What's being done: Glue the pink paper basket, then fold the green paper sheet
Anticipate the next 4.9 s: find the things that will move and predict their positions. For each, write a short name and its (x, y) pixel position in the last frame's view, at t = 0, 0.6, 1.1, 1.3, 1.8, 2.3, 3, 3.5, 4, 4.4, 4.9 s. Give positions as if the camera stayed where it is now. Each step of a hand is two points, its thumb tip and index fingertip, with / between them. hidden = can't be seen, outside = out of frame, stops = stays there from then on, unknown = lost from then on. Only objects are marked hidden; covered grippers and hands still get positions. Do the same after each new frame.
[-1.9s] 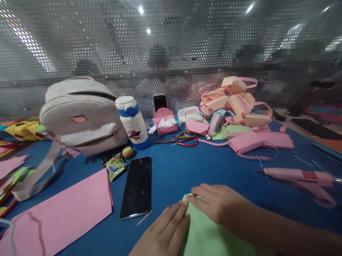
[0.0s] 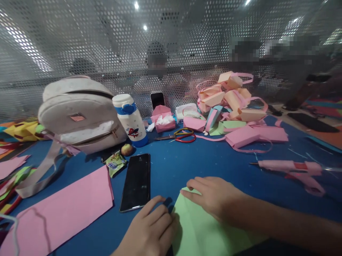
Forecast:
green paper sheet: (203, 225) (202, 219) (206, 220) (210, 223) (213, 221) (213, 219) (216, 222) (215, 223) (216, 224) (215, 224) (218, 225)
left hand: (175, 225)/(181, 222) (181, 231)/(189, 206) (178, 224)/(189, 210) (174, 222)/(193, 209) (192, 215)/(200, 204) (216, 200)/(223, 191) (218, 205)/(224, 197) (215, 206)/(225, 195) (219, 209)/(233, 203) (215, 207)/(233, 202) (207, 210)/(222, 196)
right hand: (198, 198)/(182, 192) (195, 195)/(183, 190) (192, 193)/(182, 192) (196, 192)/(185, 188) (233, 197)/(224, 193) (234, 201)/(219, 195) (236, 196)/(221, 191) (234, 198)/(221, 192) (232, 197)/(220, 191) (239, 199)/(227, 193) (249, 209)/(239, 198)

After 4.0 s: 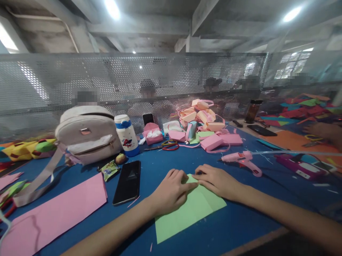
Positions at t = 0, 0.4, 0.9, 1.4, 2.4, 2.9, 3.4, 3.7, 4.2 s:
green paper sheet: (188, 202) (188, 203) (189, 202) (184, 197) (186, 195) (185, 203) (184, 203) (183, 192) (180, 186)
left hand: (188, 188)/(199, 185) (187, 189)/(199, 184) (181, 191)/(191, 180) (163, 182)/(170, 181) (164, 181)/(167, 175) (162, 173)/(154, 190) (159, 172)/(154, 191) (159, 172)/(161, 170) (166, 187)/(167, 175)
right hand: (198, 180)/(192, 180) (204, 181)/(198, 181) (210, 187)/(205, 182) (191, 171)/(194, 173) (193, 169)/(190, 170) (193, 168)/(197, 178) (195, 166)/(202, 177) (194, 162)/(201, 173) (193, 176)/(187, 162)

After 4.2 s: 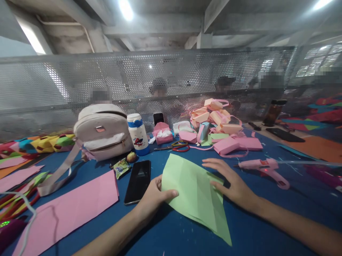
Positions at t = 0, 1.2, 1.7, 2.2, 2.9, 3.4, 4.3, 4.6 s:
green paper sheet: (196, 192) (214, 198) (205, 205) (209, 196) (192, 184) (209, 209) (212, 219) (206, 223)
left hand: (181, 193)/(180, 178) (165, 168)/(161, 165) (184, 152)/(184, 141) unknown
right hand: (210, 182)/(202, 166) (259, 178)/(242, 183) (230, 171)/(216, 151) (223, 166)/(217, 163) (205, 173)/(202, 171) (217, 174)/(204, 182) (224, 183)/(211, 176) outside/(194, 210)

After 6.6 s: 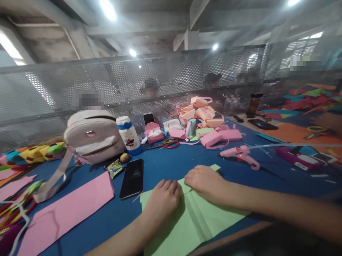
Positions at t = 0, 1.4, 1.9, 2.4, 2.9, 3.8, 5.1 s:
green paper sheet: (192, 210) (192, 214) (206, 216) (192, 223) (181, 196) (189, 199) (189, 212)
left hand: (176, 195)/(179, 190) (177, 187)/(171, 185) (166, 186)/(159, 198) (141, 191)/(139, 200) (175, 186)/(170, 179) (167, 187)/(172, 189) unknown
right hand: (191, 187)/(189, 187) (183, 186)/(183, 181) (194, 178)/(194, 182) (218, 172)/(219, 176) (202, 152)/(200, 156) (205, 182)/(201, 180) (223, 212)/(204, 189)

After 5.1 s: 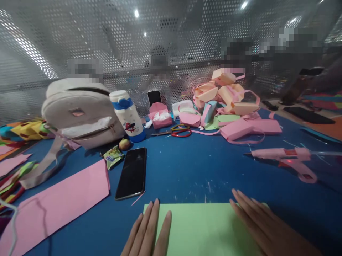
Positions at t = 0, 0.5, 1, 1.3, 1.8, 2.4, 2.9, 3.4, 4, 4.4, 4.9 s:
green paper sheet: (206, 231) (208, 230) (202, 184) (203, 192) (197, 182) (194, 181) (198, 182) (192, 184) (196, 184) (193, 186) (188, 208)
right hand: (255, 238)/(233, 208) (241, 224)/(232, 204) (291, 194)/(259, 195) (229, 209)/(215, 196) (202, 185)/(192, 171) (217, 186)/(203, 165) (197, 187)/(188, 165) (217, 182)/(210, 160) (195, 185)/(184, 167) (204, 182)/(198, 154) (211, 173)/(206, 170)

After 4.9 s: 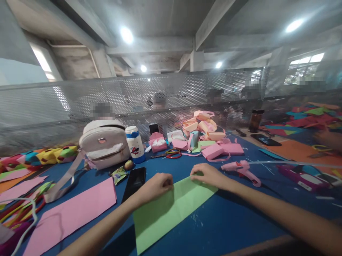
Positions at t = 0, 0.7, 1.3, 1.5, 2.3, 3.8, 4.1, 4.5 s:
green paper sheet: (175, 205) (165, 194) (148, 179) (161, 176) (180, 164) (168, 157) (173, 163) (176, 165)
left hand: (174, 187)/(172, 190) (158, 182)/(155, 191) (141, 177)/(141, 170) (154, 177)/(150, 162) (174, 172)/(173, 161) (159, 166)/(157, 156) (164, 169)/(163, 160) (167, 173)/(166, 163)
right hand: (191, 180)/(189, 179) (193, 162)/(192, 164) (197, 198)/(196, 198) (192, 203)/(192, 203) (189, 214)/(179, 188) outside/(141, 244) unknown

